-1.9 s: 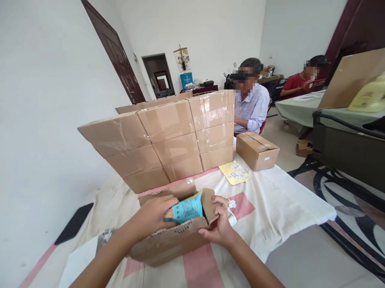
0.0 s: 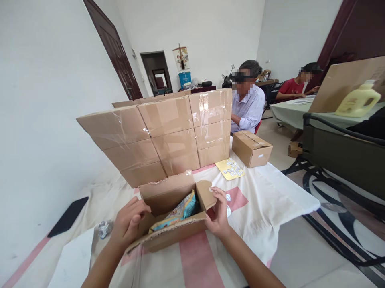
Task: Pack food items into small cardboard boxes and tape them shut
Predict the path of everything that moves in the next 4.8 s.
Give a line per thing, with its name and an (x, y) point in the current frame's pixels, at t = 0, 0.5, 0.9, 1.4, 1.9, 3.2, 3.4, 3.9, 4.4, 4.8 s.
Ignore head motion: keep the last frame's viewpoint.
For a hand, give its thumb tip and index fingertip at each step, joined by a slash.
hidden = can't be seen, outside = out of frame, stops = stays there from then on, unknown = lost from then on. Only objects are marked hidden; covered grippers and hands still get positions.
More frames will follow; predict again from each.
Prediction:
cardboard box with ragged flaps: (172, 214) (172, 215) (172, 214) (175, 214) (175, 213) (163, 217) stops
left hand: (139, 216)/(150, 217) (127, 215)/(143, 219) (145, 203)/(138, 185) (164, 236)/(166, 212) (169, 233)/(169, 211) (233, 219)/(233, 201) (230, 216)/(226, 196) (228, 213)/(218, 193) (229, 212)/(219, 193) (229, 212)/(222, 193)
right hand: (205, 213)/(213, 194) (207, 212)/(198, 217) (204, 203)/(199, 202) (204, 203)/(201, 187) (204, 205)/(201, 192) (214, 204)/(220, 208) (215, 207)/(219, 212) (224, 214)/(232, 220) (223, 212)/(234, 220) (227, 211)/(234, 219)

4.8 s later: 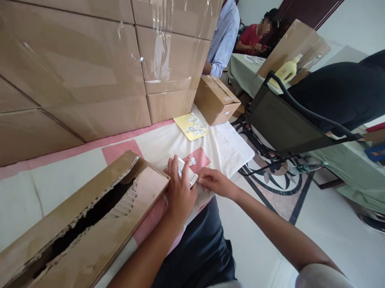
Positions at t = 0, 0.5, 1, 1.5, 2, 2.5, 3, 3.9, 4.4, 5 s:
cardboard box with ragged flaps: (87, 228) (87, 228) (87, 228) (87, 228) (102, 216) (110, 206) (114, 202) (96, 205) (88, 212) (75, 224)
strip of clear tape: (198, 179) (200, 207) (156, 286) hidden (24, 287) (14, 277) (18, 285) (18, 259) (3, 267) hidden
left hand: (195, 177)/(190, 160) (200, 210)/(199, 194) outside unknown
right hand: (197, 180)/(202, 185) (203, 211)/(203, 215) outside outside/(106, 286) (60, 254)/(41, 224) (57, 256)/(40, 227) (58, 254)/(42, 223) (62, 272)/(58, 251) (204, 136)/(199, 137) (199, 127)/(194, 125)

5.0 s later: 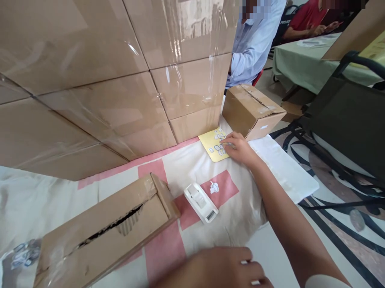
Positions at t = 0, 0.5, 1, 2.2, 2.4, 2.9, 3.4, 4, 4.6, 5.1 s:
small white label sticker: hidden hidden hidden hidden hidden hidden hidden (233, 148) (234, 150) (226, 157)
left hand: outside/(245, 270) outside outside outside outside outside outside outside outside outside/(255, 281)
right hand: (224, 145)/(218, 144) (213, 151)/(209, 149) (215, 152)/(209, 149) (222, 151)/(214, 152) (221, 153)/(216, 154) (222, 153)/(218, 153) (224, 153)/(219, 151) (230, 150)/(225, 149) (231, 154)/(230, 153) (221, 159)/(224, 159)

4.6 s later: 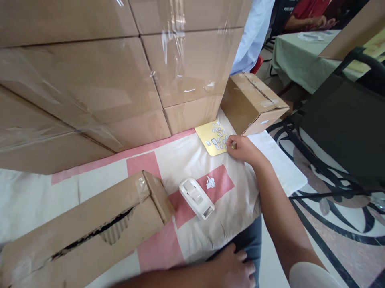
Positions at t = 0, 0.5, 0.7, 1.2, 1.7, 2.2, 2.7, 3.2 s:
cardboard box with ragged flaps: (91, 234) (91, 234) (91, 234) (91, 234) (91, 234) (106, 226) (106, 226) (113, 215)
small white label sticker: (233, 145) (227, 153) (186, 177) (166, 187) (165, 193) (162, 197) (162, 197) (163, 189)
left hand: (250, 287)/(243, 281) (245, 281)/(244, 267) (229, 273)/(220, 253) (208, 285)/(200, 275) (70, 281)/(62, 241) (76, 272)/(84, 222) (81, 265)/(87, 219) (83, 257)/(91, 215)
right hand: (229, 149)/(229, 148) (223, 155)/(225, 155) (188, 178)/(191, 175) (166, 192)/(167, 190) (165, 195)/(167, 196) (163, 198)/(164, 199) (160, 198)/(163, 198) (159, 192)/(173, 179)

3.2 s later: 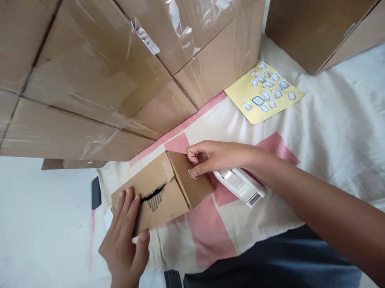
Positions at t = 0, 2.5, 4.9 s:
cardboard box with ragged flaps: (162, 192) (158, 186) hidden
left hand: (143, 224)/(139, 197) (149, 216)/(135, 197) unknown
right hand: (189, 177)/(202, 161) (184, 154)/(199, 146) (73, 173)/(73, 155)

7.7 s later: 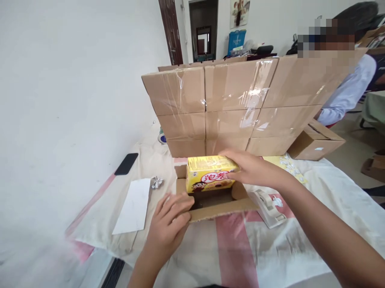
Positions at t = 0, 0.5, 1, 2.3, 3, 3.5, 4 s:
yellow snack carton: (211, 174) (209, 191) (211, 195) (216, 199) hidden hidden hidden
left hand: (187, 216)/(192, 219) (189, 221)/(194, 222) (199, 200)/(200, 182) (186, 187)/(183, 169) (192, 186)/(195, 193) (197, 185)/(192, 174) (230, 246)/(236, 236)
right hand: (226, 173)/(219, 162) (229, 192)/(221, 185) (221, 206)/(223, 191) (252, 195)/(264, 173) (247, 187)/(249, 167) (252, 189)/(253, 173) (288, 202)/(279, 209)

